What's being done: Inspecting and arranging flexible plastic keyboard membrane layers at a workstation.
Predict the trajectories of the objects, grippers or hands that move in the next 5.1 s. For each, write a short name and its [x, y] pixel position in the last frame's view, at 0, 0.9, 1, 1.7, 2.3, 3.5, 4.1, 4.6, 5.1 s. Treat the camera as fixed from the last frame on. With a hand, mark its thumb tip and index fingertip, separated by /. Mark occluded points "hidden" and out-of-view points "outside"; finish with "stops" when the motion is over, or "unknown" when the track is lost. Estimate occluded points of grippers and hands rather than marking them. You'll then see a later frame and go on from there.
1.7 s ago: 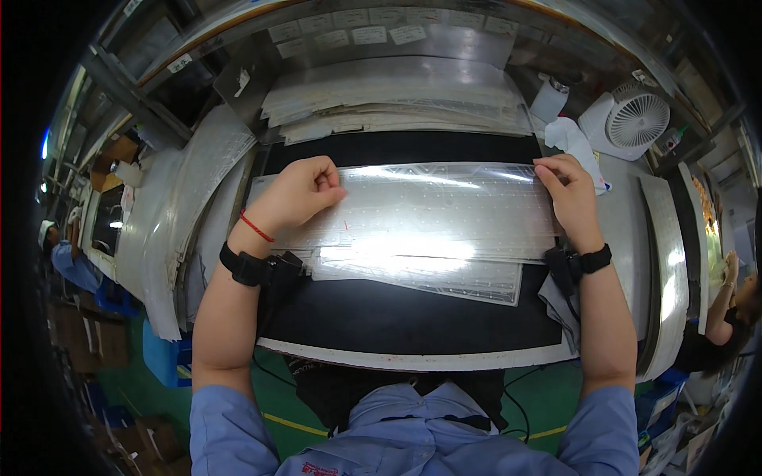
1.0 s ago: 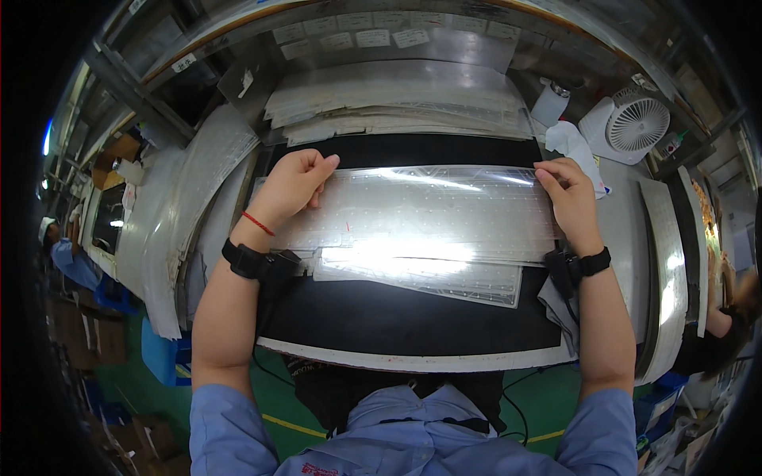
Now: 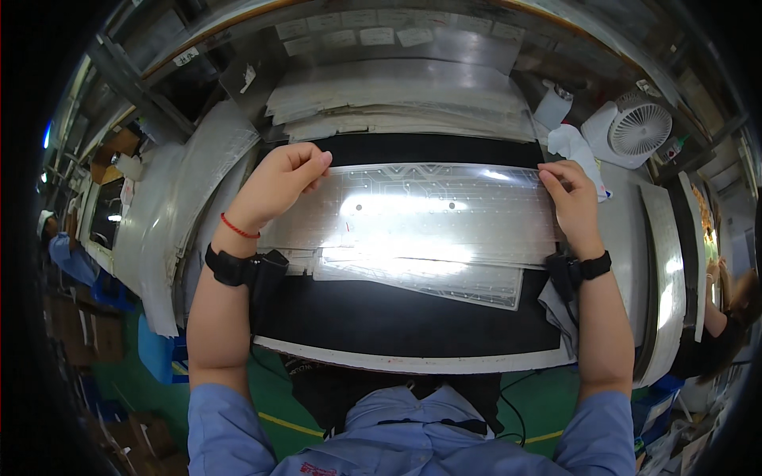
clear keyboard membrane sheet: [426, 209] [428, 211] [429, 210] [429, 209] [428, 208] [427, 210] [425, 208] [427, 191] [423, 153]
left hand: [333, 163]/[322, 178] [345, 228]/[338, 224] [345, 228]/[337, 224] [345, 226]/[334, 225] [343, 218]/[329, 218] [348, 207]/[338, 201] [383, 313]/[383, 324] [294, 129]/[311, 134] [289, 129]/[305, 130]

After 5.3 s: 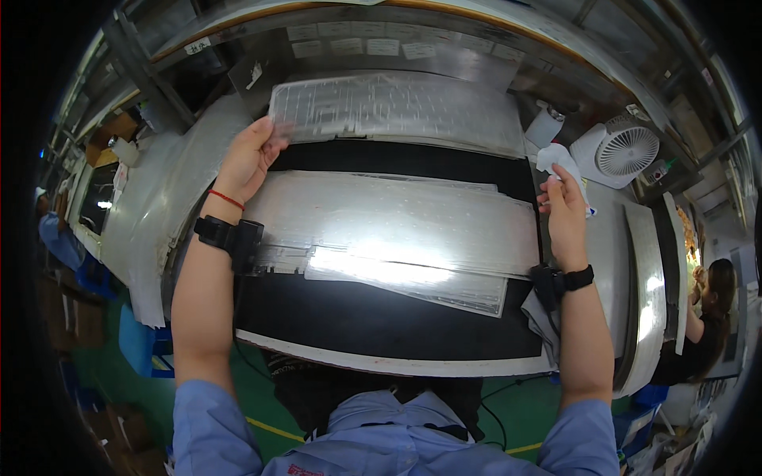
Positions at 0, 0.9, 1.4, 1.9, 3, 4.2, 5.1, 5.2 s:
clear keyboard membrane sheet: [405, 221] [418, 221] [418, 220] [419, 220] [419, 219] [401, 108] stops
clear keyboard membrane sheet: hidden hidden hidden hidden hidden [404, 222] [410, 214] [412, 204]
left hand: [269, 118]/[285, 116] [321, 202]/[314, 187] [319, 204]/[314, 187] [318, 205]/[313, 188] [323, 197]/[315, 179] [265, 118]/[277, 116] [277, 124]/[288, 126] [285, 127]/[300, 134]
right hand: [548, 180]/[545, 170] [526, 197]/[526, 191] [526, 198]/[526, 191] [525, 198]/[526, 191] [526, 198]/[525, 192] [524, 197]/[525, 190] [528, 196]/[524, 192] [533, 190]/[528, 187]

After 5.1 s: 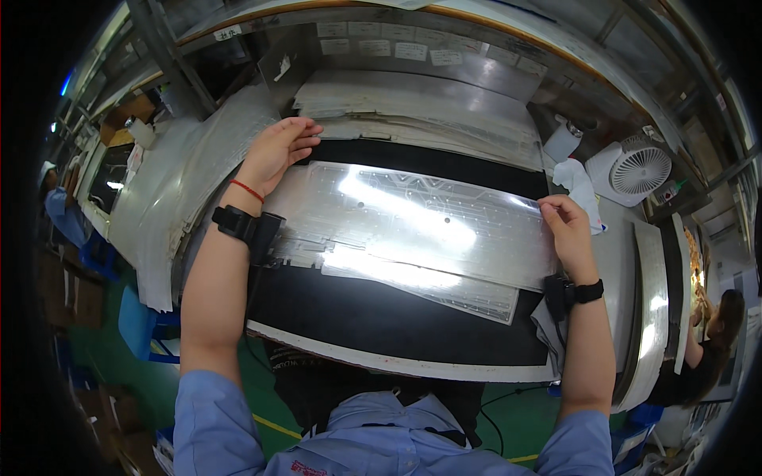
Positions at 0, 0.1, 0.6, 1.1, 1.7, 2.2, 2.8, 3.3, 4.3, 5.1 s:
clear keyboard membrane sheet: [426, 218] [429, 208] [434, 183] [428, 151] [418, 120] [419, 147] [425, 112] hidden hidden hidden
clear keyboard membrane sheet: hidden hidden hidden [420, 228] [422, 223] [426, 219] [431, 193] [420, 117] [426, 111] [426, 111]
clear keyboard membrane sheet: hidden hidden hidden hidden hidden hidden hidden [419, 225] [421, 223] [428, 176]
left hand: [301, 118]/[312, 122] [309, 122]/[323, 131] [319, 136]/[329, 143] [298, 121]/[309, 122] [291, 113]/[302, 110] [292, 116]/[302, 112] [317, 132]/[332, 142] [287, 110]/[302, 108] [297, 119]/[310, 118] [316, 136]/[323, 138]
right hand: [542, 208]/[539, 204] [547, 202]/[543, 199] [554, 197]/[549, 190] [556, 194]/[556, 184] [537, 216]/[534, 211] [543, 209]/[540, 204] [548, 204]/[543, 198] [558, 195]/[555, 185] [538, 212]/[536, 205] [543, 205]/[542, 196]

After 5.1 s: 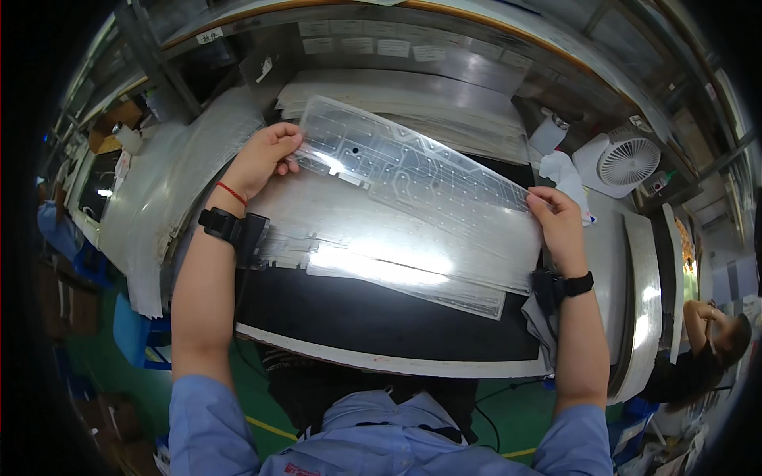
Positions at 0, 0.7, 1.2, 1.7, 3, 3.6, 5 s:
clear keyboard membrane sheet: [412, 173] [406, 110] [406, 110] [406, 110] [406, 110] hidden hidden
clear keyboard membrane sheet: [405, 232] [404, 224] [412, 189] [411, 144] [412, 173] [403, 104] [412, 106]
clear keyboard membrane sheet: hidden hidden hidden [408, 224] [408, 224] [408, 224] [414, 172]
left hand: [299, 136]/[306, 138] [275, 119]/[287, 116] [296, 133]/[310, 140] [282, 121]/[293, 126] [283, 120]/[291, 116] [271, 112]/[282, 109] [313, 160]/[314, 143]
right hand: [530, 198]/[529, 189] [517, 219]/[514, 212] [530, 199]/[526, 195] [536, 191]/[529, 190] [549, 188]/[544, 181] [526, 205]/[525, 188] [539, 192]/[532, 188]

